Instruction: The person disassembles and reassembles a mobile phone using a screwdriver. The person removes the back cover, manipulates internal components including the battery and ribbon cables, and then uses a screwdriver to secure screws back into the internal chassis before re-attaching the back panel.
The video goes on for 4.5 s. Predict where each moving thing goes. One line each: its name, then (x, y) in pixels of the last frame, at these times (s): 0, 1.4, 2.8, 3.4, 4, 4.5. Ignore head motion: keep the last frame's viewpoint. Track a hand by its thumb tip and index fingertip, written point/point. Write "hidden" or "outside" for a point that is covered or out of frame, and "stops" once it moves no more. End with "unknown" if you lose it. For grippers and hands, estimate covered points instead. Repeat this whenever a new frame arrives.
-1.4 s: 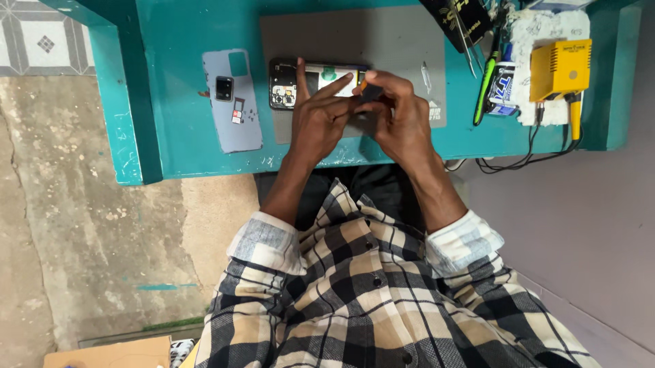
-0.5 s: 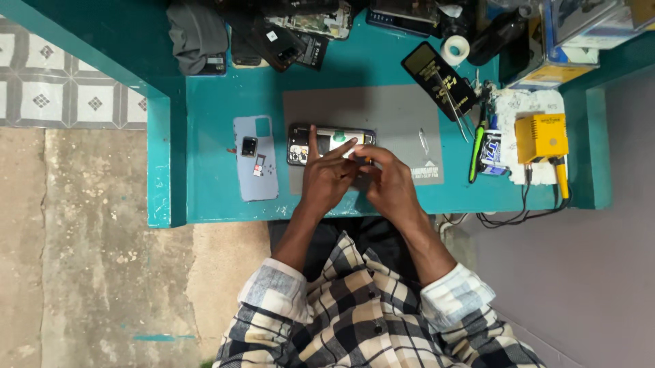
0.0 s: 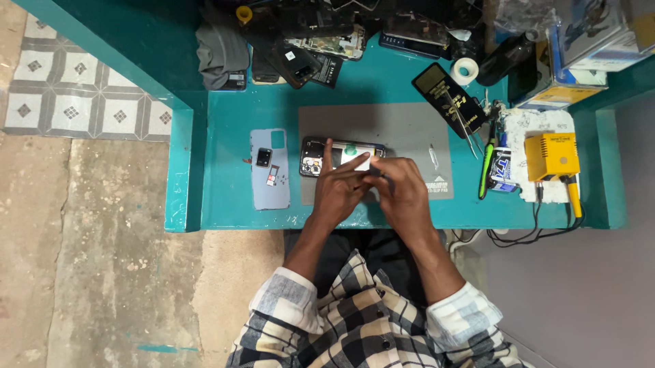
left hand: (372, 181)/(371, 182) (369, 177)/(371, 181) (371, 177)/(373, 176) (373, 178)/(375, 172) (368, 175)/(370, 178) (357, 168)/(368, 168)
right hand: (370, 176)/(376, 156) (382, 180)/(384, 162) (370, 176)/(390, 154) (387, 173)/(388, 154) (376, 170)/(390, 154) (384, 174)/(382, 153)

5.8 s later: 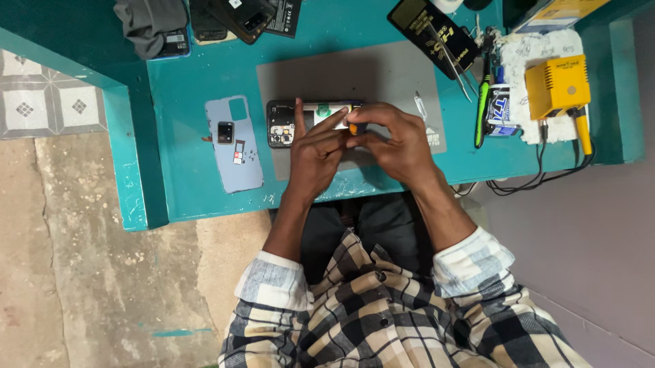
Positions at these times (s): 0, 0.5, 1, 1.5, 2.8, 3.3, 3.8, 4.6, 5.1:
right hand: (354, 136)/(353, 113) (361, 134)/(358, 111) (358, 133)/(360, 106) (345, 147)/(356, 115) (367, 134)/(357, 114) (346, 144)/(357, 117) (365, 132)/(357, 111) (371, 130)/(364, 109) (357, 133)/(359, 110)

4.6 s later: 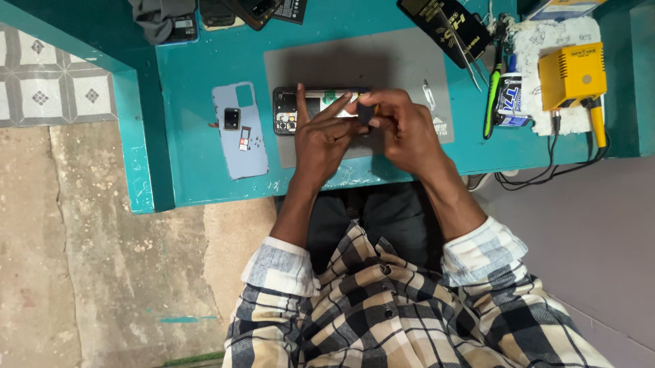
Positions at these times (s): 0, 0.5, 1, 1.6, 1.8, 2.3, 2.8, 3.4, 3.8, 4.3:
right hand: (376, 116)/(369, 93) (362, 119)/(364, 93) (363, 130)/(371, 96) (367, 119)/(368, 88) (363, 127)/(368, 93) (372, 118)/(371, 91) (356, 123)/(371, 88) (362, 126)/(372, 96) (363, 116)/(369, 86) (359, 123)/(361, 91)

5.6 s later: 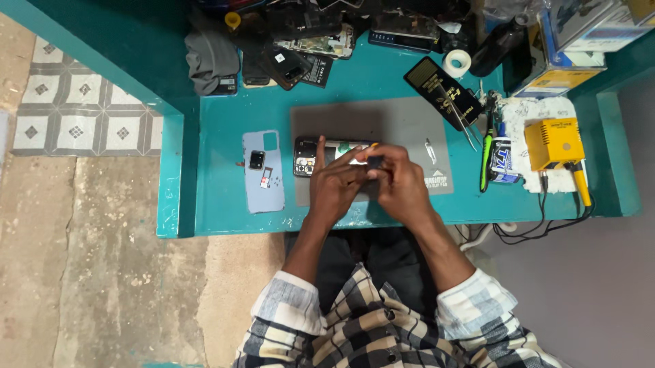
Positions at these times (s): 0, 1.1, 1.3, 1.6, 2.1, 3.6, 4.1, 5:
grey and orange screwdriver: (375, 159) (404, 138) (398, 137) (410, 131) (452, 134) (452, 132) (444, 135) (431, 138)
left hand: (368, 174)/(371, 172) (358, 163)/(364, 159) (358, 163)/(365, 159) (363, 170)/(372, 164) (373, 172)/(371, 168) (293, 163)/(291, 153) (268, 173)/(263, 167) (308, 168)/(306, 154)
right hand: (373, 166)/(378, 147) (391, 166)/(409, 134) (379, 166)/(396, 135) (396, 159)/(426, 123) (429, 158)/(476, 135) (429, 155)/(475, 134) (428, 155)/(473, 136) (415, 157)/(445, 155)

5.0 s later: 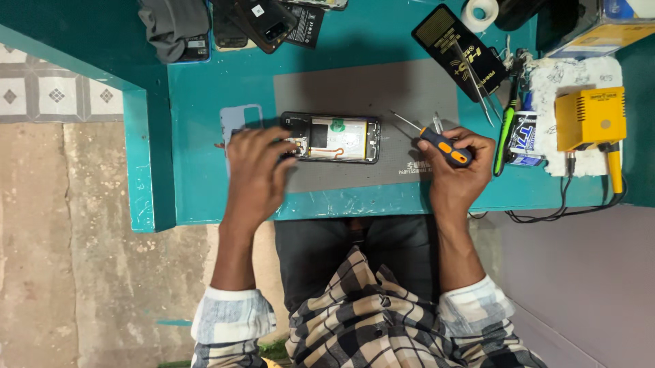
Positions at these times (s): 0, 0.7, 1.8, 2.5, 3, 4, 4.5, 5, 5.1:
black smartphone without back cover: (331, 138) (335, 141) (335, 143) (333, 147) (333, 138) (377, 169) (407, 147) (403, 155) (402, 154)
grey and orange screwdriver: (437, 142) (427, 130) (414, 168) stops
left hand: (294, 161)/(291, 146) (337, 168)/(344, 119) (332, 168)/(351, 119) (299, 145)/(272, 114) (313, 148)/(314, 119) (342, 187)/(337, 171) (375, 205)/(375, 180) (369, 201)/(376, 184) (369, 200)/(374, 184)
right hand: (421, 143)/(456, 144) (409, 145)/(417, 131) (354, 181)/(367, 116) (358, 174)/(354, 125) (365, 170)/(359, 144) (421, 166)/(422, 158) (429, 139)/(395, 147) (409, 148)/(392, 147) (407, 146)/(391, 147)

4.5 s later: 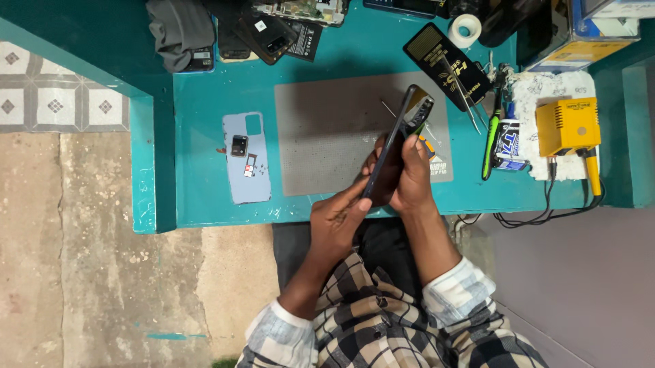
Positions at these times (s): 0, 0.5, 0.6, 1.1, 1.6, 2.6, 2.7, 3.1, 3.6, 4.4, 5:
black smartphone without back cover: (397, 146) (394, 153) (393, 152) (387, 153) (382, 158) (378, 161) (379, 162) (378, 165) (374, 168) (368, 165) (370, 175)
left hand: (368, 201)/(367, 177) (362, 197)/(368, 181) (362, 195)/(367, 180) (356, 188)/(357, 170) (354, 181)/(356, 168) (350, 174)/(355, 170) (351, 174)/(354, 167) (352, 166)/(351, 156) (346, 163)/(348, 155) (342, 147)/(346, 137) (341, 149)/(350, 146)
right hand: (418, 138)/(386, 147) (400, 144)/(383, 145) (398, 143)/(382, 145) (381, 145)/(375, 132) (375, 153)/(371, 141) (368, 160)/(367, 149) (370, 160)/(368, 147) (372, 162)/(365, 157) (367, 166)/(362, 159) (358, 165)/(350, 154) (361, 176)/(352, 167)

